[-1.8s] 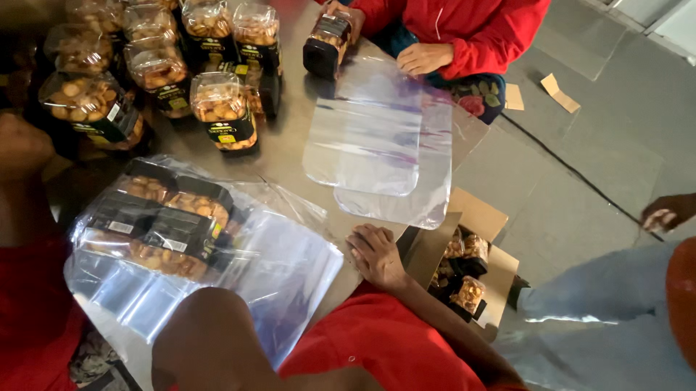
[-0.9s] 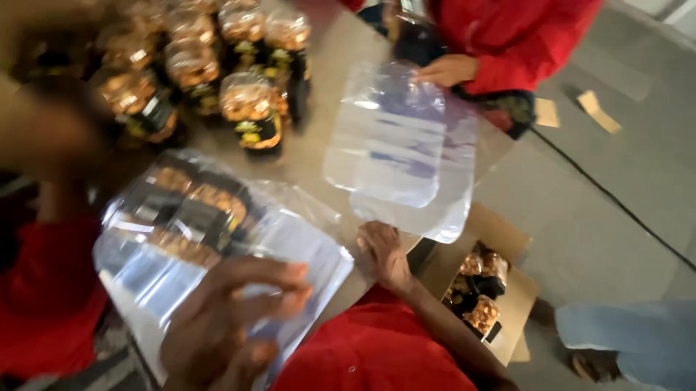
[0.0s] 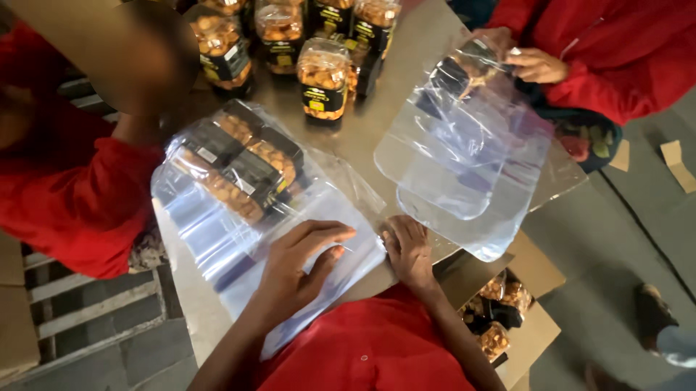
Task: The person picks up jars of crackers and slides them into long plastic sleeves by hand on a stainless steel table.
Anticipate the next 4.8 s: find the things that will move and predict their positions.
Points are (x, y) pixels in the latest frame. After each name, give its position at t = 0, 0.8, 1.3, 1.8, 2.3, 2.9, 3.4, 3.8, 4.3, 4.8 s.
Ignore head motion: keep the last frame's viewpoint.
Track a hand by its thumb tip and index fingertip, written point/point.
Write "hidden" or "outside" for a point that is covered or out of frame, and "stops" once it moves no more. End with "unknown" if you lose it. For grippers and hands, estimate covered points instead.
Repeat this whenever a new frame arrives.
cracker jar with black lid: (324, 80) (324, 80) (324, 80) (324, 80) (316, 87) (358, 206) (373, 202) (397, 210) (402, 212) (408, 215)
left hand: (338, 251)/(350, 233) (192, 296)/(207, 215) outside/(44, 324) (348, 278)/(346, 242) (344, 273)/(348, 253) (355, 236)/(303, 183) (374, 206)/(343, 160) (391, 244)/(383, 162) (396, 249)/(395, 179) (396, 253)/(398, 183)
right hand: (387, 236)/(390, 220) (428, 226)/(443, 197) (582, 338)/(655, 319) (414, 156)/(464, 121) (308, 95)/(299, 45) (386, 236)/(404, 175) (368, 253)/(423, 211) (387, 255)/(439, 199) (393, 247)/(401, 187) (403, 244)/(401, 195)

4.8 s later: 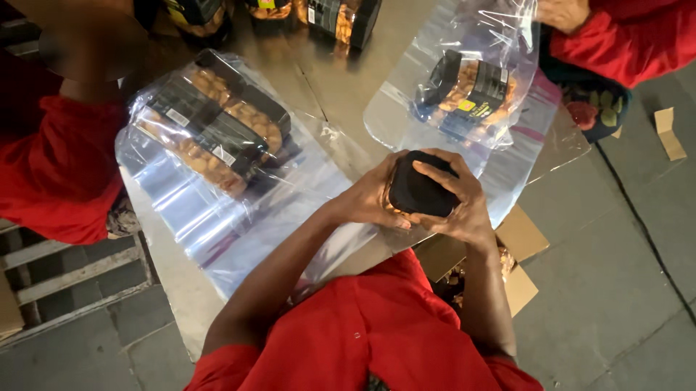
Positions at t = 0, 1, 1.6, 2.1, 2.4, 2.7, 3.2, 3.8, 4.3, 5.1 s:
left hand: (406, 226)/(413, 153) (420, 219)/(404, 145) (421, 213)/(411, 145) (413, 217)/(410, 143) (413, 217)/(411, 144) (412, 219)/(414, 150) (410, 220)/(410, 138) (393, 207)/(391, 149) (369, 236)/(370, 196) (426, 224)/(426, 151)
right hand: (415, 217)/(418, 166) (402, 204)/(443, 168) (398, 207)/(430, 157) (420, 220)/(436, 153) (419, 215)/(431, 152) (419, 218)/(429, 157) (434, 220)/(454, 154) (406, 224)/(443, 170) (411, 221)/(435, 175) (401, 226)/(431, 170)

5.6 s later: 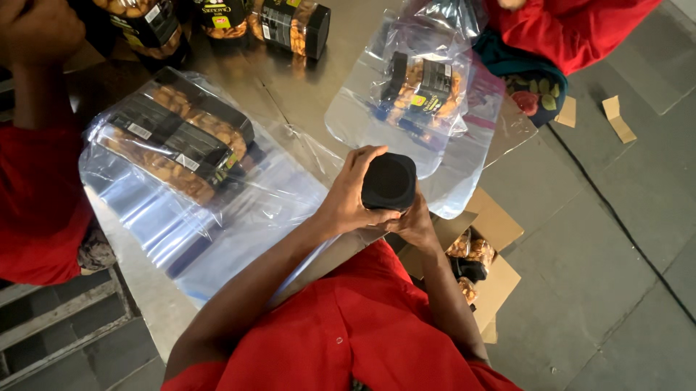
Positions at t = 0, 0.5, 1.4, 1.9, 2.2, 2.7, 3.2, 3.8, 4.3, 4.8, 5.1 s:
cracker jar with black lid: (388, 187) (379, 189) (377, 185) (384, 234) (366, 251) (371, 223) (380, 223) (347, 256) (350, 242) (340, 256) (350, 245)
clear plastic sleeve with jars: (182, 139) (182, 139) (182, 139) (182, 139) (195, 179) (248, 205) (290, 196) (206, 166) (207, 167) (204, 167) (198, 163)
left hand: (396, 217)/(384, 147) (352, 190)/(332, 132) (309, 256)/(306, 226) (296, 246)/(292, 227) (291, 252)/(290, 211) (293, 258)/(296, 226) (294, 245)/(299, 230) (288, 249)/(290, 239) (293, 254)/(289, 243) (279, 251)/(284, 231) (275, 253)/(278, 218)
right hand: (375, 224)/(395, 169) (380, 226)/(397, 168) (390, 201)/(393, 170) (420, 226)/(398, 208) (391, 224)/(370, 220) (403, 208)/(388, 187) (413, 217)/(400, 184) (373, 238)/(356, 208) (365, 225)/(366, 193) (367, 237)/(354, 208) (373, 228)/(365, 196)

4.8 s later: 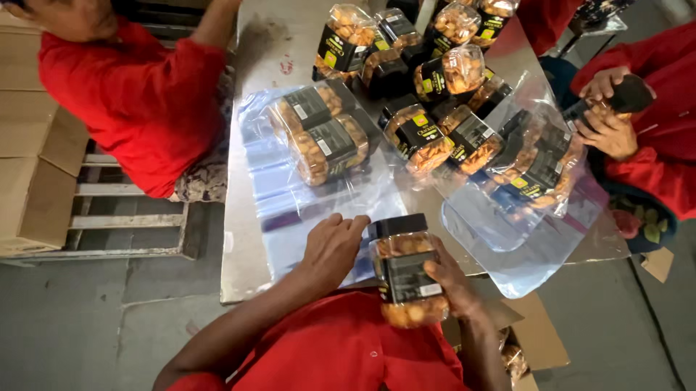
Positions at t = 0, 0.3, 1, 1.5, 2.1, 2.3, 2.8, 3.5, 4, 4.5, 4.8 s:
cracker jar with black lid: (408, 270) (423, 264) (406, 259) (382, 212) (354, 178) (355, 178) (355, 178) (459, 131) hidden hidden hidden
clear plastic sleeve with jars: (326, 147) (326, 142) (332, 150) (336, 151) (331, 148) (329, 145) (327, 153) (409, 122) outside (518, 16) (521, 11)
left hand: (351, 243)/(364, 228) (350, 242)/(368, 214) (357, 243)/(364, 226) (358, 261)/(378, 228) (368, 267)/(389, 239) (369, 283)/(398, 266) (355, 239)/(364, 226) (342, 213)/(347, 211) (341, 206)/(357, 201) (341, 211)/(355, 202) (346, 212)/(358, 202)
right hand: (430, 268)/(422, 238) (441, 261)/(437, 232) (419, 250)/(415, 225) (396, 204)/(390, 200) (379, 188)/(368, 188) (385, 228)/(396, 192) (378, 276)/(411, 215) (425, 168)/(454, 111) (600, 51)/outside (520, 47)/(541, 11) (500, 67)/(503, 47)

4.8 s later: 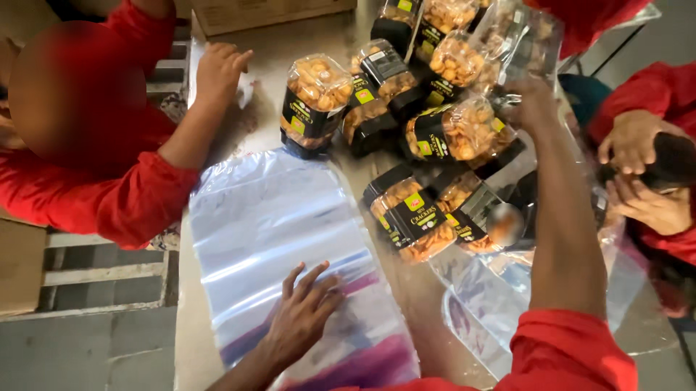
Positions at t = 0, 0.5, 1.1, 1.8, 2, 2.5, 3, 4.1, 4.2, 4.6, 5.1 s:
clear plastic sleeve with jars: (520, 52) (508, 116) (508, 116) hidden hidden hidden hidden hidden hidden hidden hidden
cracker jar with black lid: (409, 214) (403, 207) (442, 259) (433, 313) (447, 286) (443, 281) (455, 316) (458, 317) (458, 318) (456, 305) (463, 314)
left hand: (325, 306)/(338, 295) (331, 294)/(343, 286) (331, 307)/(341, 297) (441, 329)/(423, 240) (462, 321)/(420, 241) (426, 291)/(425, 237) (448, 354)/(452, 264) (443, 358)/(453, 273) (445, 356)/(453, 270) (440, 348)/(448, 260) (454, 350)/(451, 266)
right hand: (501, 108)/(503, 85) (420, 199)/(438, 169) (467, 294)/(452, 249) (471, 311)/(437, 287) (492, 324)/(495, 270) (438, 318)/(483, 267) (469, 345)/(483, 282) (437, 337)/(476, 290) (436, 338)/(477, 290) (548, 366)/(518, 281) (450, 345)/(485, 297)

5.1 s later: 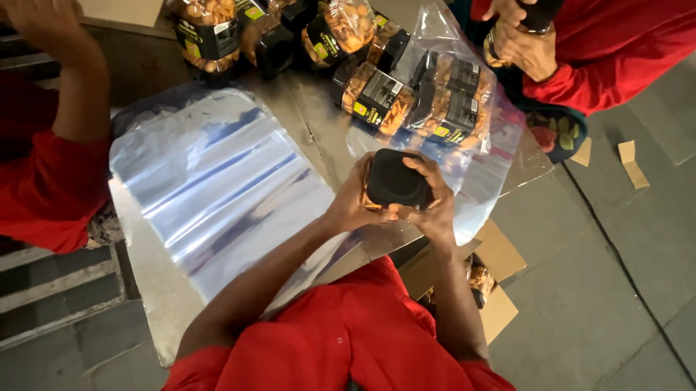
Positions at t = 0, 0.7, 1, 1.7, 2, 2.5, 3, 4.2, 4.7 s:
left hand: (394, 219)/(379, 152) (390, 220)/(387, 151) (387, 221)/(381, 158) (394, 223)/(378, 157) (393, 221)/(379, 158) (392, 219)/(383, 154) (393, 216)/(380, 150) (324, 196)/(331, 183) (287, 290)/(287, 271)
right hand: (387, 207)/(407, 161) (405, 226)/(390, 167) (394, 230)/(393, 167) (374, 220)/(400, 168) (373, 219)/(401, 168) (396, 206)/(417, 148) (380, 205)/(409, 161) (441, 198)/(446, 163) (381, 209)/(406, 160)

